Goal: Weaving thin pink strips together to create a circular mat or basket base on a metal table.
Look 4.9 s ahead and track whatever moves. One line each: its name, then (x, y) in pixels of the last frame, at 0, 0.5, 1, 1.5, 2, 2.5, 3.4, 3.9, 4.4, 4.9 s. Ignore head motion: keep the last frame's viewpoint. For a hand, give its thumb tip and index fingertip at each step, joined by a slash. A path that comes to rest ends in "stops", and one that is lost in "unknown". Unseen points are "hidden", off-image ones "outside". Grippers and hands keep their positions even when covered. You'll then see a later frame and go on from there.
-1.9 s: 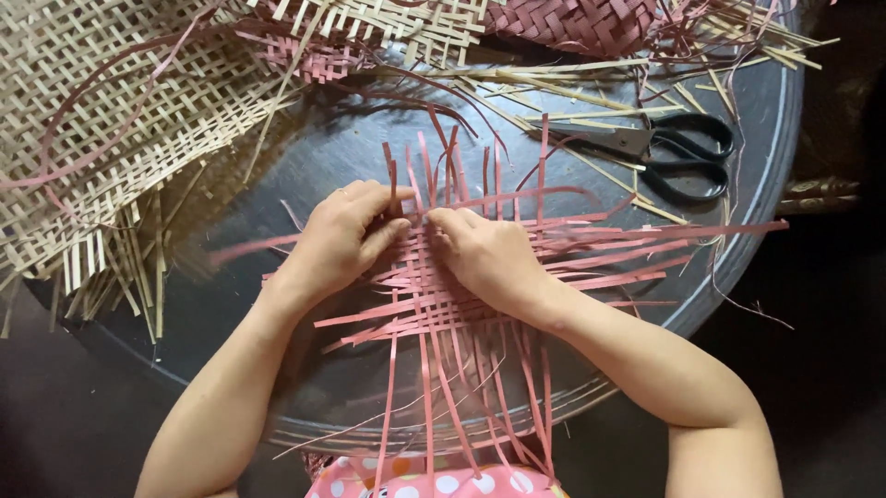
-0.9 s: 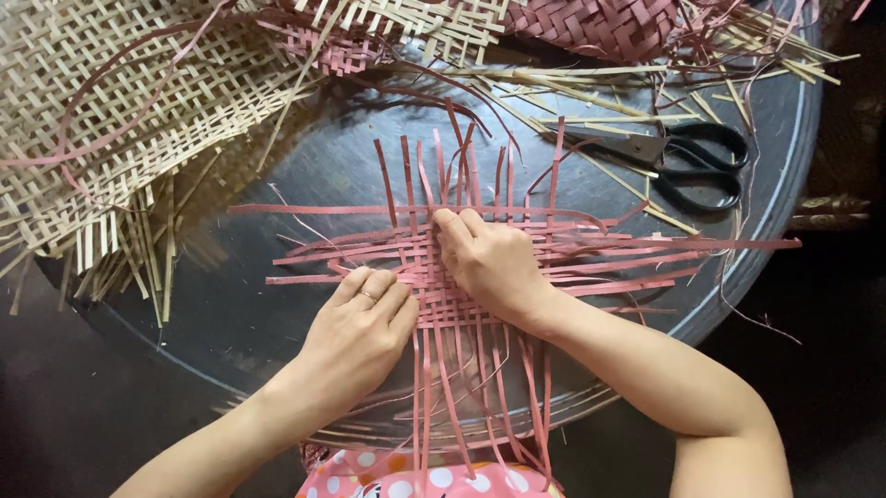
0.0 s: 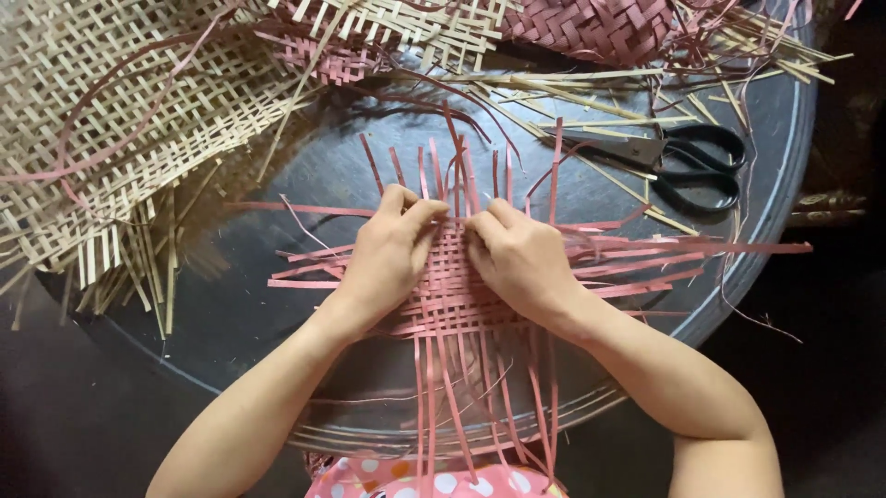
pink woven strip mat: (464, 281) (463, 288) (462, 289) (471, 284) (470, 287) (470, 290) (470, 289) (477, 292) stops
left hand: (435, 227)/(445, 213) (437, 231)/(439, 225) (435, 232)/(436, 227) (428, 229)/(430, 226) (438, 235)/(447, 229) (435, 223)/(447, 220) (439, 229)/(451, 228) stops
right hand: (475, 234)/(470, 228) (475, 251)/(468, 249) (468, 252)/(453, 241) (460, 205)/(434, 188) (444, 207)/(435, 205) (455, 210)/(453, 214) (495, 222)/(478, 217) (468, 197)/(468, 192) (512, 258)/(488, 250) (507, 208)/(497, 188)

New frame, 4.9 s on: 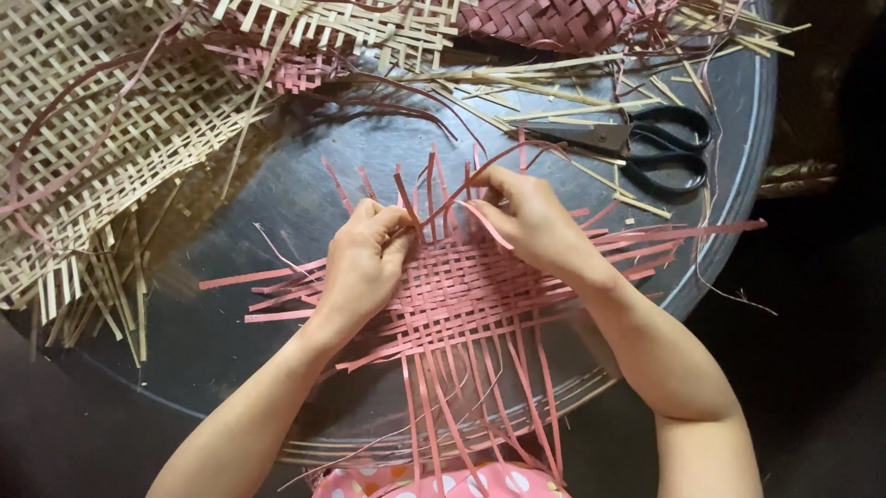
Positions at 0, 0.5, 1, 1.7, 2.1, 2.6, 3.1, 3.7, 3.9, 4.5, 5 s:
right hand: (475, 204)/(464, 185) (493, 249)/(488, 248) (516, 209)/(517, 208) (510, 181)/(503, 184) (502, 185)/(497, 185) (505, 185)/(496, 185) (502, 202)/(493, 204) (567, 168)/(568, 153) (570, 188)/(566, 189) (549, 282)/(527, 247) (547, 285)/(520, 259)

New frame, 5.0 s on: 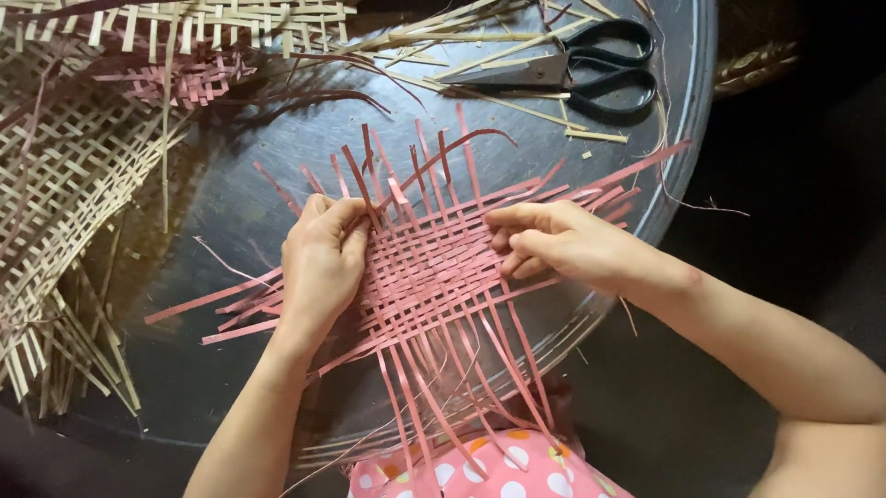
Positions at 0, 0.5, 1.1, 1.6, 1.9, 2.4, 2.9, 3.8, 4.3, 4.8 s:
left hand: (362, 221)/(377, 213) (363, 219)/(377, 210) (361, 224)/(375, 214) (361, 224)/(375, 213) (362, 225)/(375, 215) (360, 230)/(352, 209) (395, 284)/(367, 230) (391, 283)/(363, 232) (384, 273)/(355, 202) (383, 267)/(364, 222)
right hand: (516, 241)/(486, 220) (508, 259)/(478, 227) (500, 261)/(483, 219) (489, 261)/(463, 223) (489, 198)/(459, 165) (466, 172)/(461, 157) (460, 199)/(465, 200) (454, 205)/(459, 203) stops

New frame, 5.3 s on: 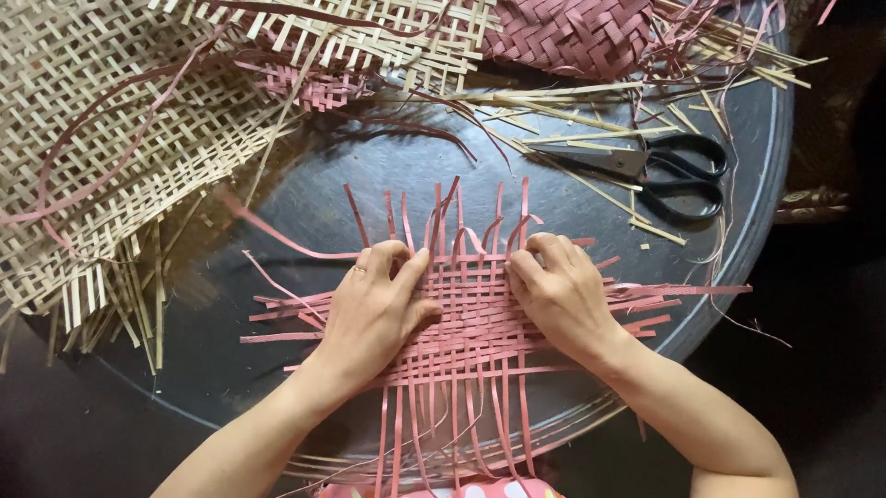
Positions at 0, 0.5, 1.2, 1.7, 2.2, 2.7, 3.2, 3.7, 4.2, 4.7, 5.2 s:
left hand: (442, 305)/(425, 254) (440, 305)/(424, 265) (442, 307)/(433, 267) (441, 307)/(442, 259) (443, 310)/(442, 264) (448, 310)/(445, 277) (448, 313)/(442, 284) (444, 310)/(447, 287) (443, 311)/(426, 288) (444, 313)/(418, 292) (377, 285)/(405, 271)
right hand: (510, 260)/(520, 266) (526, 257)/(529, 261) (560, 248)/(565, 248) (481, 283)/(483, 258) (478, 285)/(473, 261) (481, 286)/(476, 276) (479, 289)/(481, 280) (475, 298)/(481, 285) (469, 296)/(477, 290) (469, 298)/(460, 290) (467, 301)/(457, 290)

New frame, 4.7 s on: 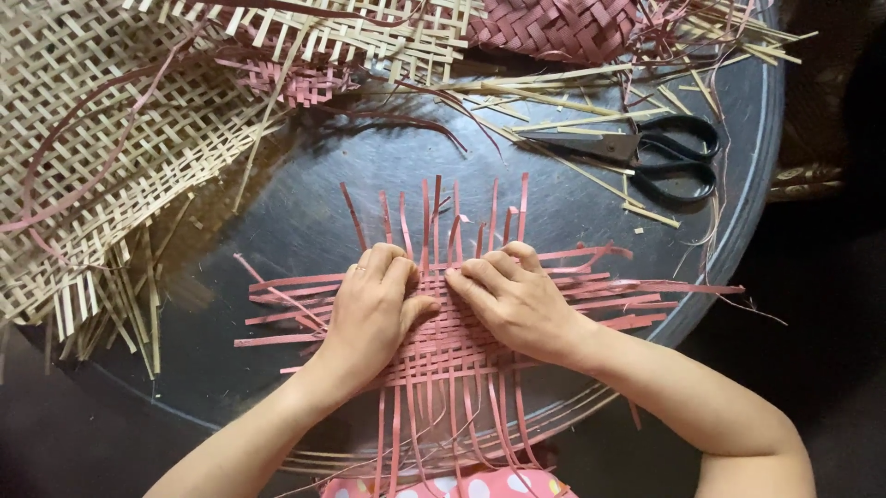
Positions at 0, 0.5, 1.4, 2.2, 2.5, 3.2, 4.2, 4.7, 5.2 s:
pink woven strip mat: (447, 321) (439, 325) (439, 323) (436, 326) (436, 328) (429, 327) (426, 334) (430, 326) (431, 326)
left hand: (439, 304)/(411, 283) (368, 277)/(396, 263) (425, 305)/(420, 276) (362, 280)/(365, 281) (368, 286)/(361, 285) (355, 357)/(352, 350) (363, 354)/(364, 348) (354, 345)/(366, 338) (368, 369)/(361, 354)
right hand: (462, 287)/(453, 279) (461, 290)/(450, 280) (465, 287)/(451, 274) (459, 287)/(450, 272) (457, 288)/(448, 271) (453, 286)/(446, 269) (460, 294)/(447, 272) (464, 292)/(450, 271) (488, 288)/(472, 275)

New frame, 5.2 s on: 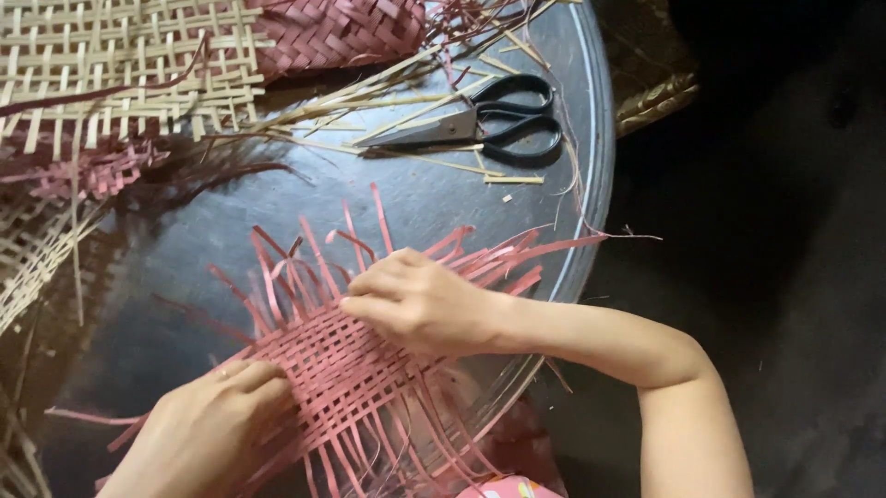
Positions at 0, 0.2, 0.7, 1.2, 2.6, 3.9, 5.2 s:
pink woven strip mat: (336, 368) (351, 356) (355, 350) (351, 349) (341, 360) (342, 356) (345, 350)
left hand: (296, 432)/(283, 420) (284, 439)/(288, 422) (383, 393)/(409, 348) (391, 335)/(415, 322) (340, 446)/(350, 397) (314, 422)/(312, 431) (315, 411)/(317, 396)
right hand: (368, 313)/(348, 306) (439, 329)/(420, 313) (450, 322)/(448, 318) (441, 338)/(445, 325) (445, 378)/(432, 352) (392, 387)/(389, 373) (373, 387)/(372, 370)

